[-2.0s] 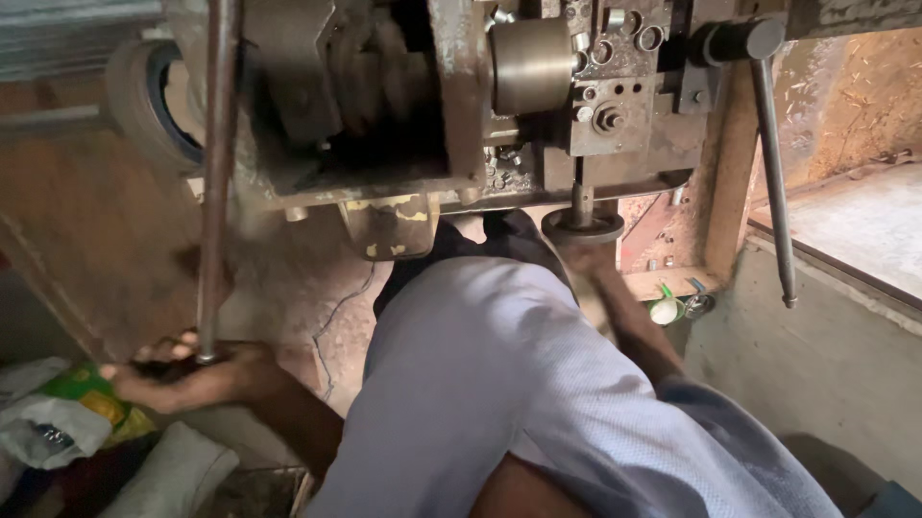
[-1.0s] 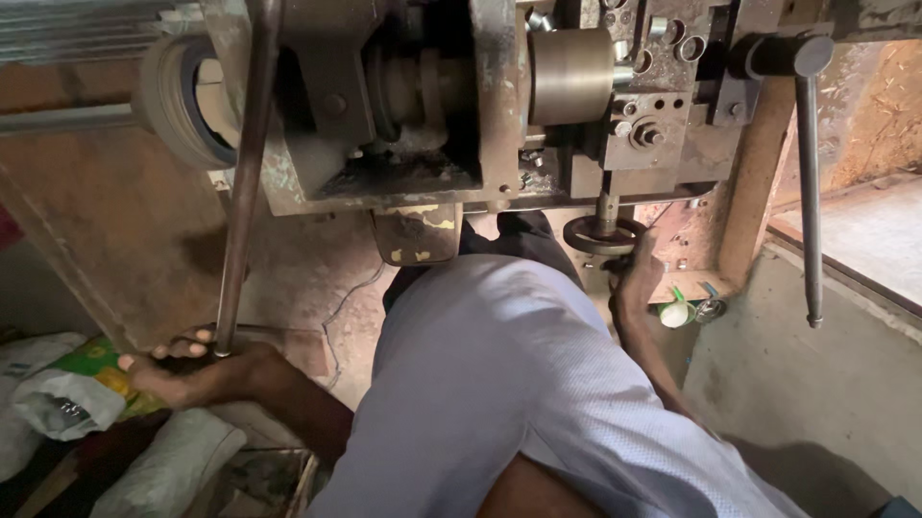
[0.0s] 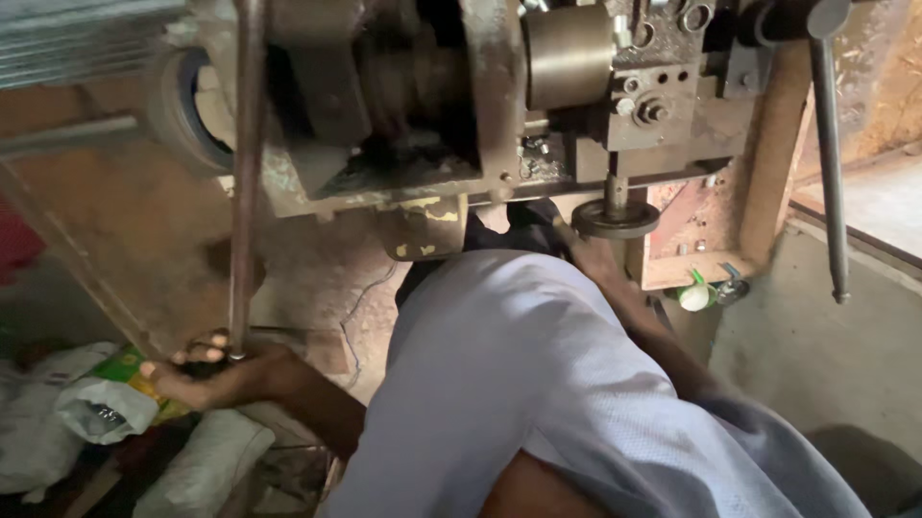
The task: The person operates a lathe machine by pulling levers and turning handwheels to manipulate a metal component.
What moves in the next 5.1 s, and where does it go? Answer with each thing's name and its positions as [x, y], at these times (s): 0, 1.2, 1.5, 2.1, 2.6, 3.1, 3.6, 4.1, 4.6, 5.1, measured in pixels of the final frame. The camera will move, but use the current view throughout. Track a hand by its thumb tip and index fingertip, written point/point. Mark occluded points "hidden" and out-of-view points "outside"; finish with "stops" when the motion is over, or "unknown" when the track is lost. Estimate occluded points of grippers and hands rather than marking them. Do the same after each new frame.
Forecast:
long steel lever: [246, 173] [248, 172] [248, 174] [251, 170] [250, 170] [274, 177] [255, 172] [252, 170] stops
left hand: [189, 344]/[144, 363] [149, 374]/[178, 356] [148, 374]/[177, 359] [152, 377]/[188, 354] [193, 347]/[152, 360] [188, 380]/[193, 346] [151, 375]/[183, 357] [158, 372]/[180, 348] [152, 379]/[184, 354] [146, 371]/[180, 354]
right hand: [562, 218]/[571, 215] [590, 243]/[583, 250] [673, 215]/[636, 210] [689, 211]/[645, 237] [608, 213]/[601, 215] [606, 230]/[600, 219] [602, 229]/[600, 221] [684, 215]/[641, 209] [695, 209]/[652, 244] [633, 229]/[626, 241]

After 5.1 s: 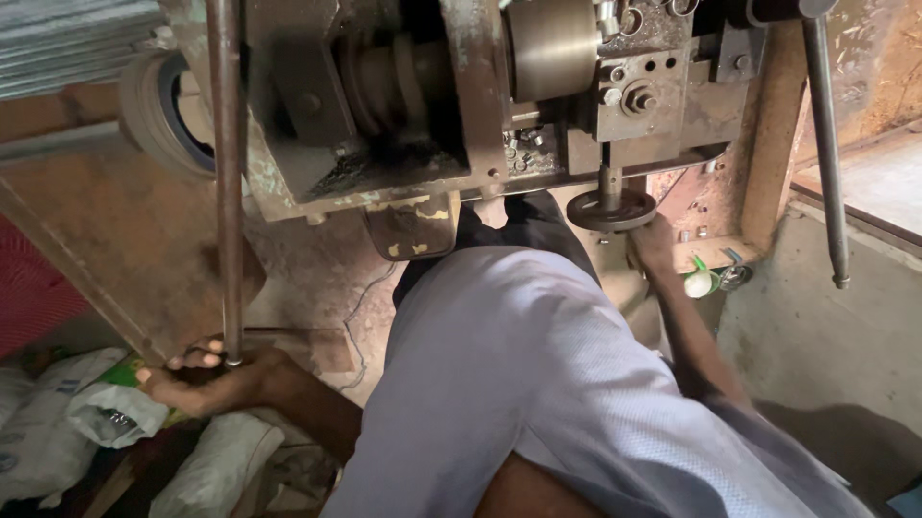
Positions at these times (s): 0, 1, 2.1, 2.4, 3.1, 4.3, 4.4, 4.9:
left hand: [140, 383]/[174, 363] [135, 383]/[172, 365] [172, 366]/[150, 358] [135, 385]/[168, 362] [164, 377]/[135, 368] [144, 394]/[164, 359] [141, 388]/[164, 361] [173, 359]/[154, 353]
right hand: [628, 214]/[621, 226] [577, 232]/[577, 225] [616, 210]/[600, 225] [624, 213]/[616, 209] [575, 232]/[577, 232] [682, 198]/[639, 226] [681, 198]/[636, 220] [574, 213]/[580, 198]

